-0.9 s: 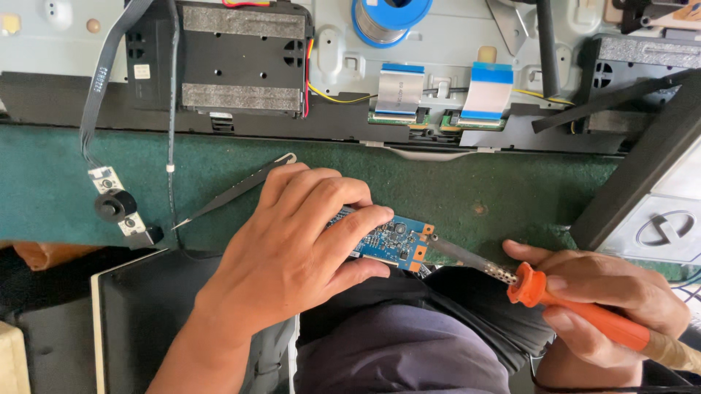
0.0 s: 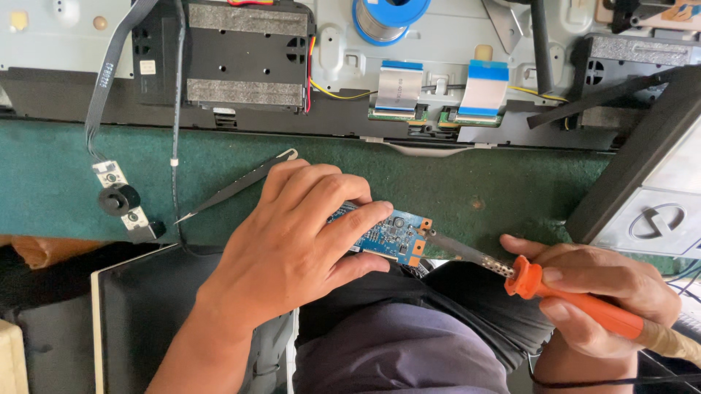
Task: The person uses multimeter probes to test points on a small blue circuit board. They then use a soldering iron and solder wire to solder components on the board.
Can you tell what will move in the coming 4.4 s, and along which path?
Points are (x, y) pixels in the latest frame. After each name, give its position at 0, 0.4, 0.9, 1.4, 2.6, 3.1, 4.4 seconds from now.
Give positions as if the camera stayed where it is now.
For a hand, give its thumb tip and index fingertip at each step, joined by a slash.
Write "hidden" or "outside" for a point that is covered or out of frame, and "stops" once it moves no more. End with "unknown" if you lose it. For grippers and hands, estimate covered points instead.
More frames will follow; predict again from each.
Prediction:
right hand: (556, 313)/(554, 282) (556, 312)/(556, 281) (554, 312)/(553, 279) (553, 311)/(551, 280) (550, 315)/(551, 285) (544, 319)/(549, 293) (543, 322)/(549, 293)

